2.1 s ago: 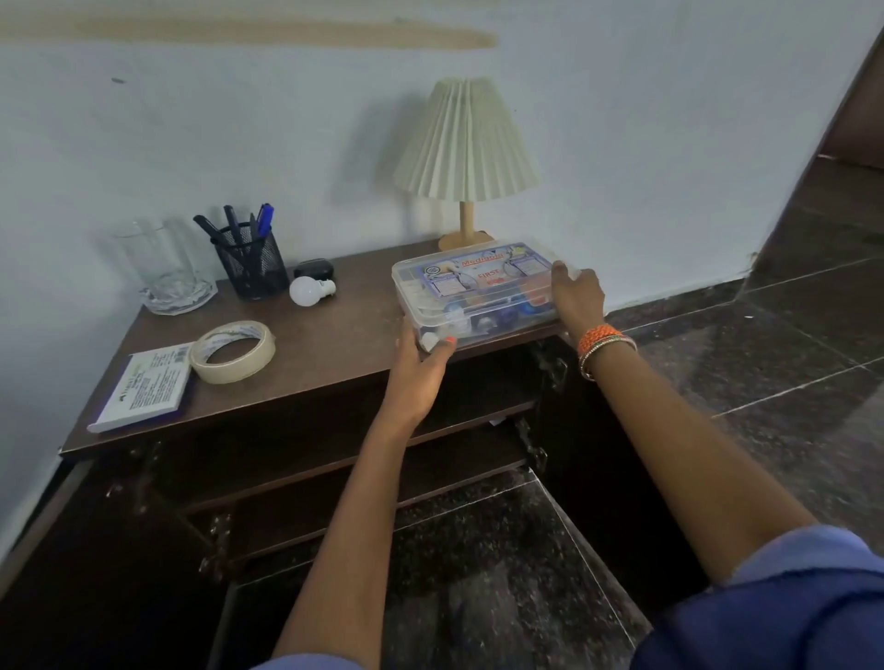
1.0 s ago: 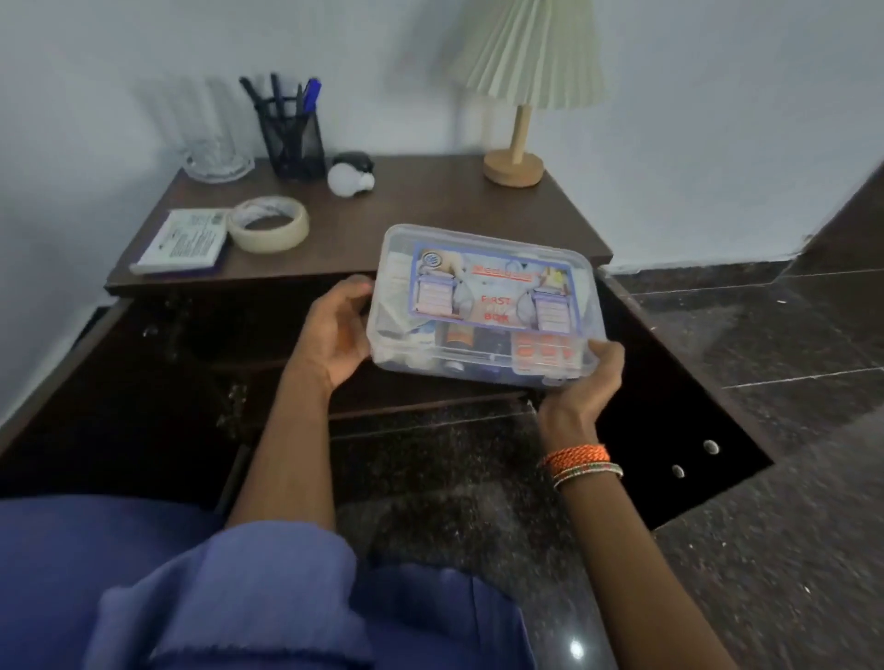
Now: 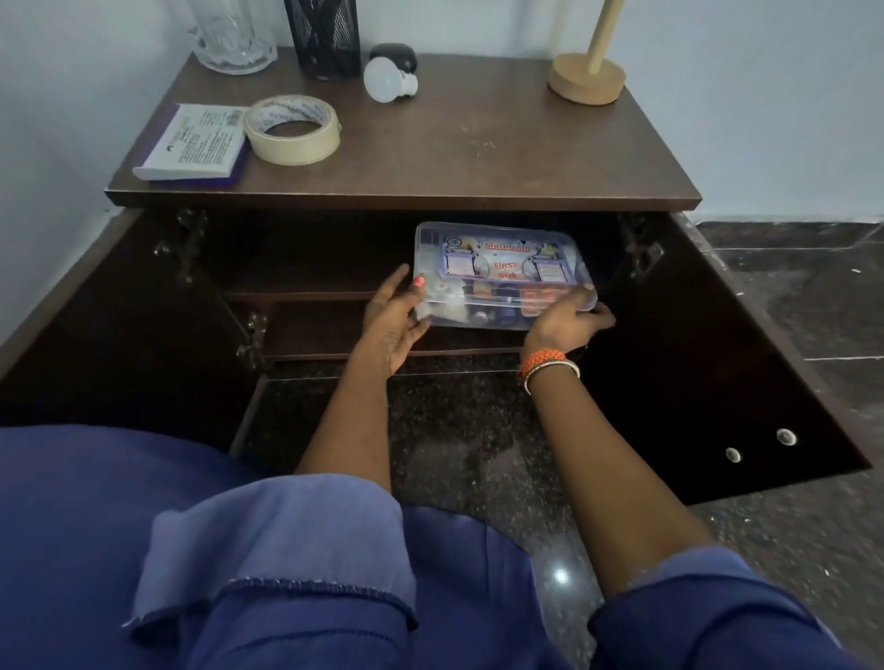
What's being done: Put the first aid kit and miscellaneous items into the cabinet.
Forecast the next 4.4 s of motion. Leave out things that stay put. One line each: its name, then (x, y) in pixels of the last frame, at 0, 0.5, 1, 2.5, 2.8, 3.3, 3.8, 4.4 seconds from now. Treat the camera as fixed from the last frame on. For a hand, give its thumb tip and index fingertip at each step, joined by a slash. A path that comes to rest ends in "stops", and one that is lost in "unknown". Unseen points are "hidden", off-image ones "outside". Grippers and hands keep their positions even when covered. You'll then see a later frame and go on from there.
clear plastic first aid box: (503, 275) (502, 251) (506, 240) hidden (505, 241) stops
white and purple stamp pad box: (195, 144) (195, 144) (195, 144) (195, 144) (112, 154) (273, 267) (348, 304) (361, 282)
left hand: (427, 286)/(415, 268) (440, 275)/(426, 264) (447, 291)/(440, 274) (66, 187)/(85, 172) (48, 163)/(66, 163) (215, 245)/(253, 245) (308, 287)/(320, 303) (329, 270)/(340, 285)
right hand: (588, 285)/(592, 300) (480, 299)/(482, 262) (506, 267)/(492, 229) (160, 196)/(172, 112) (36, 172)/(68, 97) (259, 223)/(203, 245) (364, 286)/(361, 283) (379, 322)/(347, 282)

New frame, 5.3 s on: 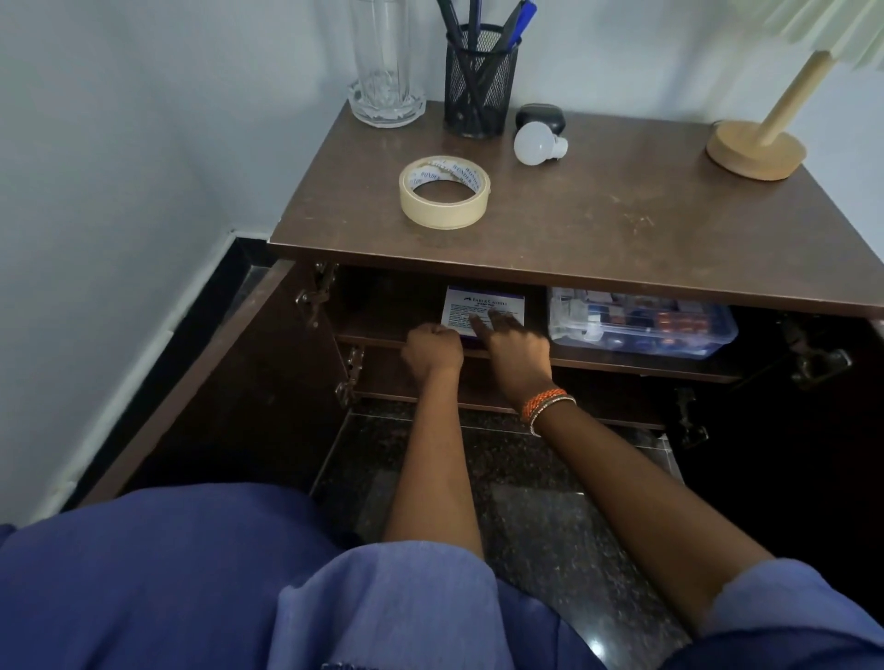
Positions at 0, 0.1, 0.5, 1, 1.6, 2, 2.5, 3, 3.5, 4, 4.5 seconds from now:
roll of masking tape: (445, 192) (445, 192) (445, 192) (445, 192) (438, 200) (407, 367) (431, 404) (415, 362) stops
left hand: (441, 329)/(446, 327) (442, 336)/(446, 331) (375, 303)/(380, 280) (365, 260)/(349, 221) (345, 315)/(329, 287) (353, 397)/(346, 392) (394, 438)/(384, 422) (379, 398)/(362, 374) (386, 401)/(374, 374) (440, 321)/(440, 345) (500, 231)/(492, 220)
right hand: (496, 352)/(474, 304) (496, 350)/(474, 302) (481, 353)/(461, 314) (426, 223)/(469, 169) (424, 224)/(450, 204) (408, 419)/(422, 397) (427, 434)/(438, 421) (410, 384)/(423, 374) (394, 379)/(411, 363) (467, 322)/(464, 321) (561, 184)/(579, 152)

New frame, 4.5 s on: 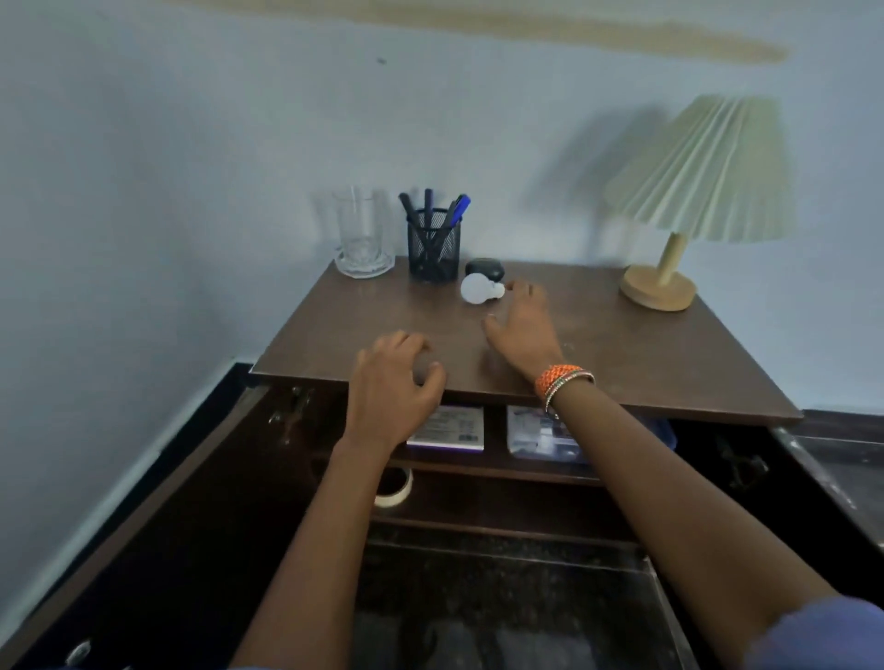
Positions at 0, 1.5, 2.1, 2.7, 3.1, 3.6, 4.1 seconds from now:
small white light bulb: (481, 289) (386, 439) (363, 411) stops
brown cabinet door: (808, 532) (808, 532) (808, 532) (808, 532) (808, 532) (808, 532) outside
left hand: (435, 359)/(432, 350) (336, 457)/(344, 451) (332, 478)/(319, 444) (344, 478)/(326, 443) (336, 456)/(352, 435) (559, 447)/(560, 385) outside/(875, 584)
right hand: (493, 319)/(508, 295) (380, 462)/(401, 444) (367, 422)/(388, 397) (353, 420)/(384, 386) (366, 440)/(389, 403) (616, 470)/(602, 433) (880, 625)/(877, 614)

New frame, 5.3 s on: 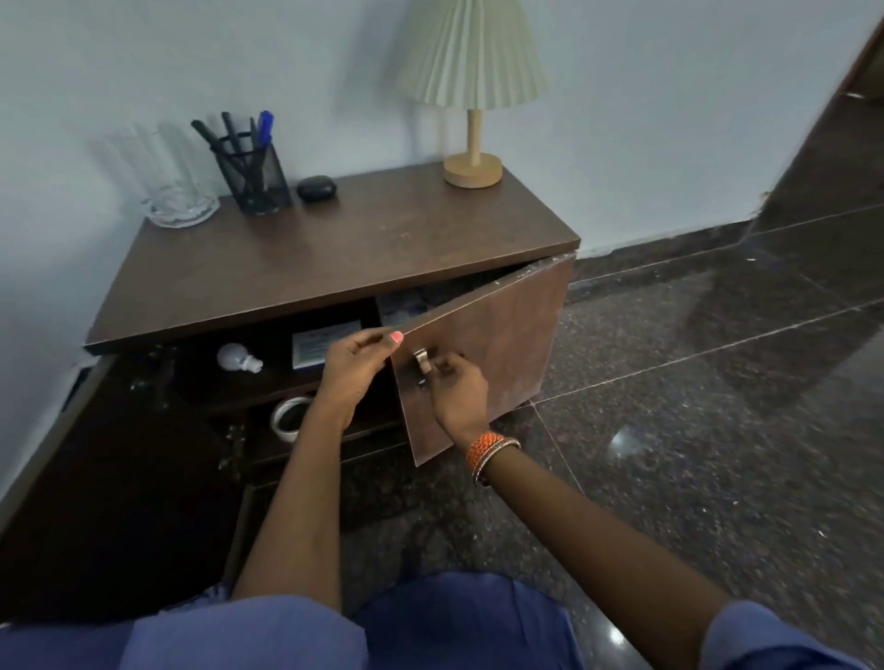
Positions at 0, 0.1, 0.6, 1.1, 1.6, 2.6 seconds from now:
brown cabinet door: (490, 352) (484, 348) (480, 340) (464, 350) stops
brown cabinet door: (110, 497) (110, 497) (110, 497) (110, 497) outside (236, 437)
left hand: (399, 336)/(403, 331) (379, 336)/(379, 328) (334, 363)/(334, 350) outside (2, 619)/(52, 584) (331, 412)/(330, 416)
right hand: (425, 365)/(424, 375) (415, 359)/(414, 365) (403, 337)/(407, 338) (68, 451)/(51, 442) outside/(25, 544) (405, 342)/(394, 333)

